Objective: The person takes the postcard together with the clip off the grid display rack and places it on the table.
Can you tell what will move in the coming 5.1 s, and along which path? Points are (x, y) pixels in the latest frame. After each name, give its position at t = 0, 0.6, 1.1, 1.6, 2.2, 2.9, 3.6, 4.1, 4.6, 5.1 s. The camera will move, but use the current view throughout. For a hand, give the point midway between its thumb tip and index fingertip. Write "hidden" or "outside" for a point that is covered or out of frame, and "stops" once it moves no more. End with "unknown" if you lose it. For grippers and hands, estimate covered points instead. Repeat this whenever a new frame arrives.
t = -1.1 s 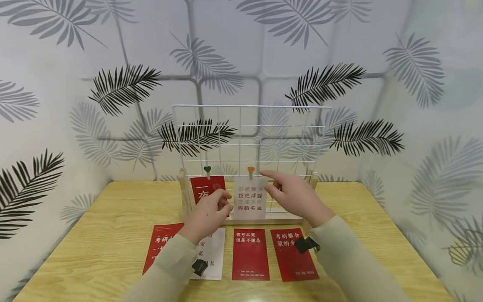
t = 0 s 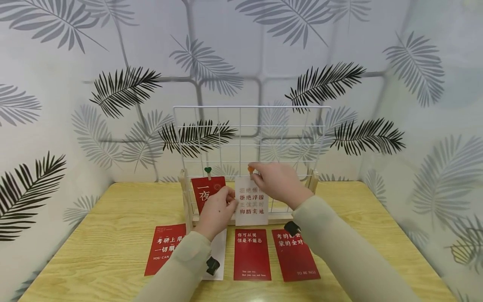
white postcard with red and gray text: (251, 201) (250, 201) (249, 203) (248, 203) (244, 207) (232, 208) (219, 209) (204, 210) (192, 215) (172, 217)
orange heart clip: (251, 171) (252, 174) (252, 175) (255, 173) (260, 174) (276, 178) (291, 187) (304, 191) (319, 198) (333, 205)
left hand: (239, 194) (238, 194) (237, 195) (237, 196) (232, 199) (221, 201) (208, 203) (194, 204) (182, 208) (164, 209)
right hand: (250, 171) (250, 169) (254, 171) (256, 169) (261, 169) (275, 174) (289, 180) (301, 184) (314, 190) (327, 196)

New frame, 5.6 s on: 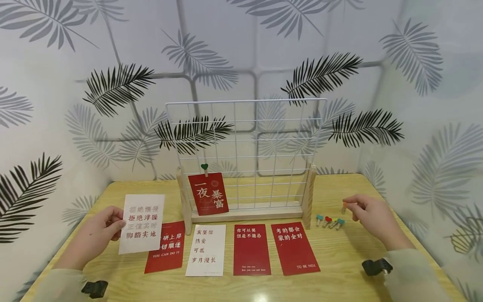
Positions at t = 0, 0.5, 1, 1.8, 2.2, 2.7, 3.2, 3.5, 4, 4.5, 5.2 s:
white postcard with red and gray text: (142, 223) (133, 236) (129, 245) (126, 248) (125, 250) (122, 253) stops
orange heart clip: (344, 208) (348, 214) (348, 220) (347, 224) stops
left hand: (137, 216) (130, 225) (127, 234) (123, 239) (121, 240) (129, 228) (142, 224) (149, 220) (159, 215) (167, 211) (179, 202)
right hand: (337, 197) (339, 206) (341, 211) (340, 215) (340, 214) (338, 210) (333, 204) (328, 203) (317, 202) (303, 200) (289, 196)

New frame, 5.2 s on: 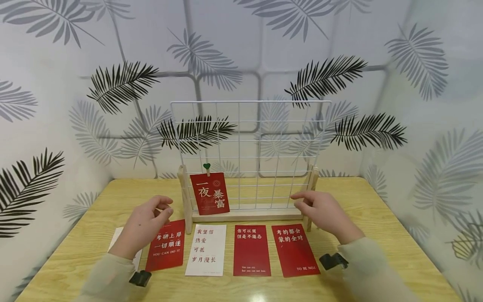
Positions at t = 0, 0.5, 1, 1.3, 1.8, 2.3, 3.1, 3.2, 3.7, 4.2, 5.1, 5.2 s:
red postcard with four large characters: (210, 194) (210, 194) (210, 194) (210, 194) (210, 194) (211, 195) (210, 199) (209, 199) (207, 199) (206, 199) (200, 202) (199, 203)
green heart clip: (207, 168) (207, 168) (207, 168) (207, 168) (207, 168) (207, 168) (208, 169) (207, 169) (210, 170) (213, 169) (247, 187) (255, 189)
left hand: (180, 201) (198, 197) (201, 196) (202, 195) (205, 192) (205, 193) (200, 192) (200, 192) (199, 191) (197, 193) (191, 195) (189, 197)
right hand: (290, 198) (269, 192) (245, 185) (231, 179) (213, 171) (212, 167) (212, 164) (212, 164) (214, 166) (218, 164) (251, 180) (257, 183)

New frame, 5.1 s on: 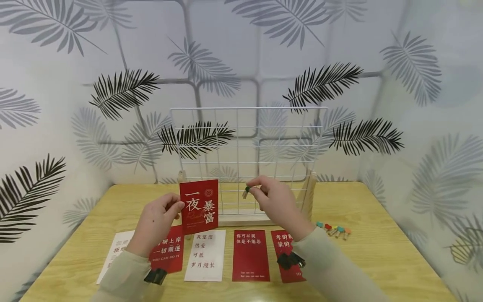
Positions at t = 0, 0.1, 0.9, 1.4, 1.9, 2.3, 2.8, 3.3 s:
red postcard with four large characters: (199, 206) (198, 207) (170, 205) (161, 204) (162, 197) (169, 198) stops
green heart clip: (246, 191) (254, 193) (312, 204) (330, 213) (344, 220) (350, 228) (353, 233) (354, 233)
left hand: (190, 200) (189, 202) (161, 199) (153, 199) (156, 192) (166, 189) stops
right hand: (250, 184) (256, 187) (308, 199) (325, 206) (336, 212) (343, 219) (345, 223) (347, 225)

